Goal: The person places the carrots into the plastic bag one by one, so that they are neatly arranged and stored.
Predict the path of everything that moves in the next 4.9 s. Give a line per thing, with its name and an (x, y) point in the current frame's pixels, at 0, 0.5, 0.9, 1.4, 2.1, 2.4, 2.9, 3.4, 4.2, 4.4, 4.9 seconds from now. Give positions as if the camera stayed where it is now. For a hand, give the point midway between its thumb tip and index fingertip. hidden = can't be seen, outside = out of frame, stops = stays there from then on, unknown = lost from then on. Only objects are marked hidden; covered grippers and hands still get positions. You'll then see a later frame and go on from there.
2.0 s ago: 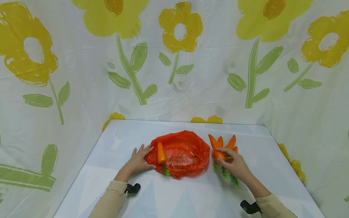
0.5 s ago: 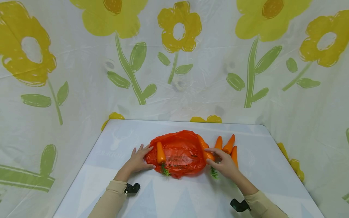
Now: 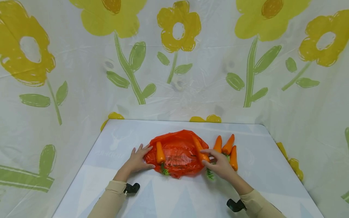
orange toy carrot: (201, 151) (197, 152) (193, 153) (189, 154) (183, 154) (180, 154) (176, 153) (173, 152) (169, 153) stops
right hand: (200, 157) (196, 158) (191, 158) (187, 158) (180, 158) (177, 157) (173, 156) (170, 154) (165, 154) stops

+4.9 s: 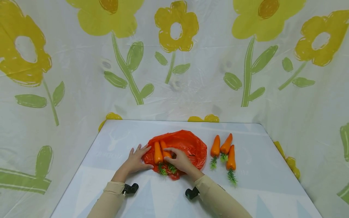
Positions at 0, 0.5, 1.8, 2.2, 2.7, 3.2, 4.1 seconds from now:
right hand: (162, 155) (163, 153) (168, 153) (171, 153) (175, 153) (179, 154) (187, 153)

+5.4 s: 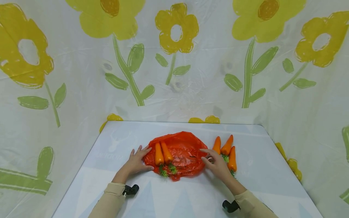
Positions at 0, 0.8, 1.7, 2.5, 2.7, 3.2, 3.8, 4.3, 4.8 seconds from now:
right hand: (200, 155) (208, 155) (219, 155) (226, 155) (228, 156) (232, 157) (231, 162) (230, 162) (234, 162)

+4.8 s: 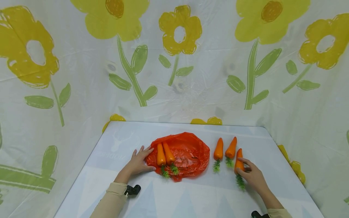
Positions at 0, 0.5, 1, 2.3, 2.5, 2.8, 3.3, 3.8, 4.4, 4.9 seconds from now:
orange toy carrot: (239, 162) (240, 162) (240, 162) (239, 157) (238, 156) (236, 157) (231, 155) (227, 155) (221, 156) (216, 155)
right hand: (236, 164) (238, 164) (238, 164) (238, 160) (237, 159) (235, 159) (230, 160) (226, 160) (221, 160) (217, 161)

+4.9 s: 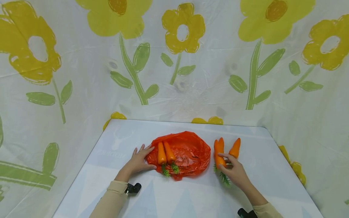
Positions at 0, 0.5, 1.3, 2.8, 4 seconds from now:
orange toy carrot: (219, 155) (214, 154) (206, 152) (193, 151) (183, 152)
right hand: (217, 160) (213, 159) (205, 158) (192, 157) (180, 155)

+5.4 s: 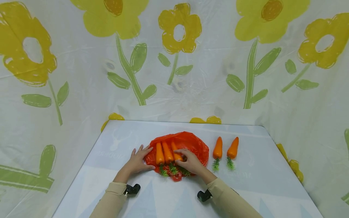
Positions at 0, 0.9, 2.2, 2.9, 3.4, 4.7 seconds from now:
right hand: (173, 157) (176, 156) (184, 157) (190, 156) (195, 156) (207, 153)

